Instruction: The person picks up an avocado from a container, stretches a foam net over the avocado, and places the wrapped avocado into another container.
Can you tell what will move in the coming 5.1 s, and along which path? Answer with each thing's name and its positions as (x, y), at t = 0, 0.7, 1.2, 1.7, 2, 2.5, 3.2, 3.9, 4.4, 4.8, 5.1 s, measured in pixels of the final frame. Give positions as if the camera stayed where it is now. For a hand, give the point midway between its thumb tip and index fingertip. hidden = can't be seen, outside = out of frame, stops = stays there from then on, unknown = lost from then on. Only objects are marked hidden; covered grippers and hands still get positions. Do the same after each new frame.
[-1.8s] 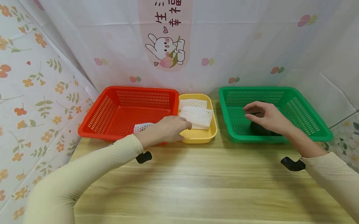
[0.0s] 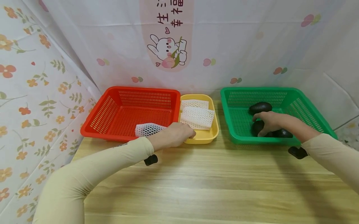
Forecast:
dark avocado: (260, 129) (257, 122) (246, 114) (225, 127) (217, 139) (208, 155) (204, 155) stops
right hand: (258, 129) (255, 123) (244, 117) (223, 130) (216, 143) (209, 157) (204, 157) (204, 156) (206, 154) (211, 153) (214, 154)

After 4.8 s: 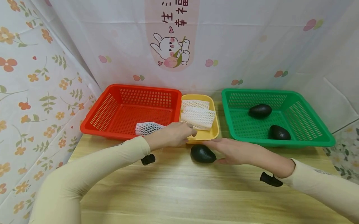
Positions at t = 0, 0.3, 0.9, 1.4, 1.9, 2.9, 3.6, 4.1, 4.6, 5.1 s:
white foam net sleeve: (199, 116) (199, 116) (199, 116) (199, 116) (199, 116) (201, 117) (201, 115) (202, 105) (202, 107) (199, 109)
left hand: (193, 140) (193, 139) (189, 134) (188, 125) (194, 121) (201, 116) (198, 109) (195, 103) (195, 109) (189, 107)
right hand: (211, 153) (215, 154) (215, 134) (214, 124) (214, 128) (215, 145) (216, 138) (220, 110) (215, 111) (215, 110)

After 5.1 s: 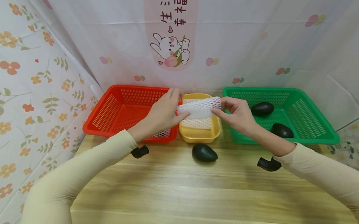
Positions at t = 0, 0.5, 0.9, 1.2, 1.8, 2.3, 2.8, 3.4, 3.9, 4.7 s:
white foam net sleeve: (199, 108) (196, 107) (194, 110) (193, 112) (191, 113) (193, 116) (191, 117) (181, 117) (178, 116) (178, 115)
left hand: (189, 106) (184, 110) (185, 111) (187, 112) (188, 114) (191, 120) (191, 119) (180, 118) (177, 117) (177, 116)
right hand: (216, 109) (212, 108) (207, 111) (203, 118) (203, 117) (202, 121) (202, 124) (211, 132) (210, 151) (202, 154)

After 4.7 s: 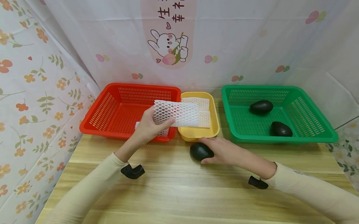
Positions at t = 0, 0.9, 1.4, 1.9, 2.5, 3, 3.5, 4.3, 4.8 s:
dark avocado: (202, 152) (208, 140) (213, 115) (209, 120) (202, 120) (200, 117) (198, 117) stops
white foam net sleeve: (177, 114) (176, 113) (176, 113) (178, 114) (181, 116) stops
left hand: (175, 115) (173, 111) (173, 111) (176, 112) (179, 113) (181, 113) (182, 113) (177, 112) (180, 107)
right hand: (200, 153) (207, 141) (214, 116) (211, 119) (207, 119) stops

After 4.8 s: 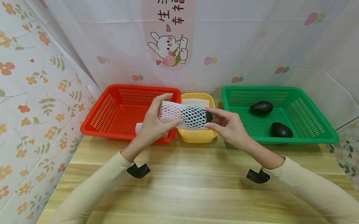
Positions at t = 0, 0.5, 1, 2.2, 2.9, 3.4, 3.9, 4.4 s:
dark avocado: (196, 117) (195, 117) (193, 118) (189, 119) (187, 120) (186, 119) (173, 116) (147, 107)
white foam net sleeve: (183, 116) (186, 117) (188, 118) (189, 120) (187, 120) (187, 119) (172, 116) (148, 108)
left hand: (180, 108) (185, 115) (188, 117) (189, 118) (185, 118) (186, 119) (172, 115) (149, 107)

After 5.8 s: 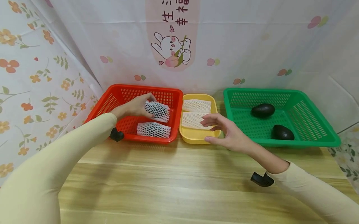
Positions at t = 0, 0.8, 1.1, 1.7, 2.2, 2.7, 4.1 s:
left hand: (156, 110) (161, 114) (159, 115) (154, 113) (153, 108) (170, 115) (190, 140)
right hand: (205, 129) (205, 130) (205, 130) (205, 130) (213, 124) (226, 121) (273, 126)

